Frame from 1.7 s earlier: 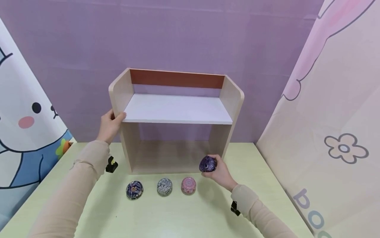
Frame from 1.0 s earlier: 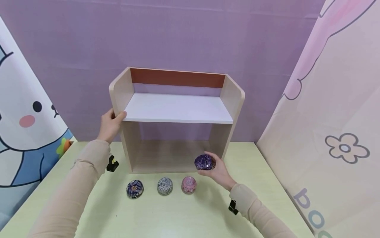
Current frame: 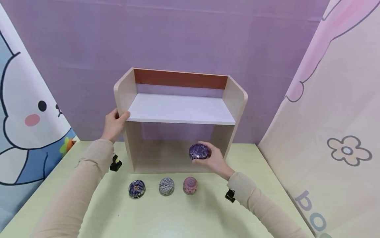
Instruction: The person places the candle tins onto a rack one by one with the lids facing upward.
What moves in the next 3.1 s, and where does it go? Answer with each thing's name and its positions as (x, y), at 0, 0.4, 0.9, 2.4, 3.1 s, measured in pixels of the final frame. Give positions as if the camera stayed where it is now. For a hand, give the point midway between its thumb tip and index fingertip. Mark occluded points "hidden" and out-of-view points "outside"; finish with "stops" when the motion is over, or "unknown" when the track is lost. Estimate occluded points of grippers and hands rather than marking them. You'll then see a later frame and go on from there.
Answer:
purple candle tin: (200, 152) (194, 142) (184, 124) (158, 104) (148, 103)
right hand: (194, 152) (188, 141) (178, 123) (153, 102) (144, 102)

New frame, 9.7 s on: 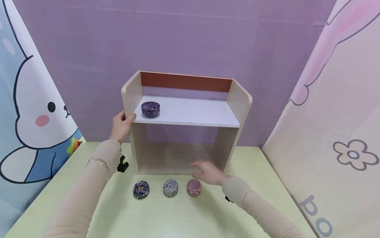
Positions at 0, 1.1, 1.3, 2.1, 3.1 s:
right hand: (189, 170) (192, 188) (191, 189) (187, 188) (191, 182)

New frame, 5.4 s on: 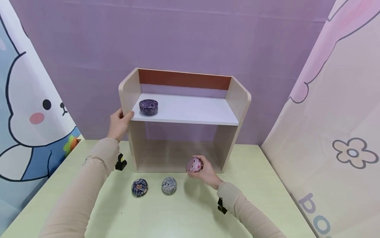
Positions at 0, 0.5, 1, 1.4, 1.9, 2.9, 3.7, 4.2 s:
pink candle tin: (195, 165) (194, 165) (194, 166) (194, 166) (193, 164) (193, 156) (191, 147) (189, 141)
right hand: (189, 166) (190, 167) (189, 166) (188, 167) (188, 165) (189, 158) (186, 147) (185, 142)

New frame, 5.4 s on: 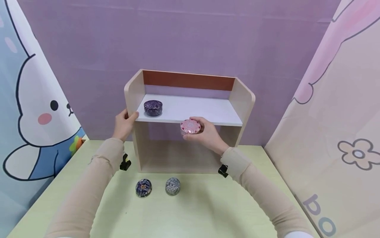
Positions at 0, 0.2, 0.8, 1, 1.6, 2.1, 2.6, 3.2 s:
pink candle tin: (191, 127) (189, 124) (183, 116) (182, 114) (182, 108) (182, 107) (180, 107) (179, 108)
right hand: (185, 127) (184, 124) (178, 116) (177, 113) (177, 106) (177, 105) (176, 105) (174, 107)

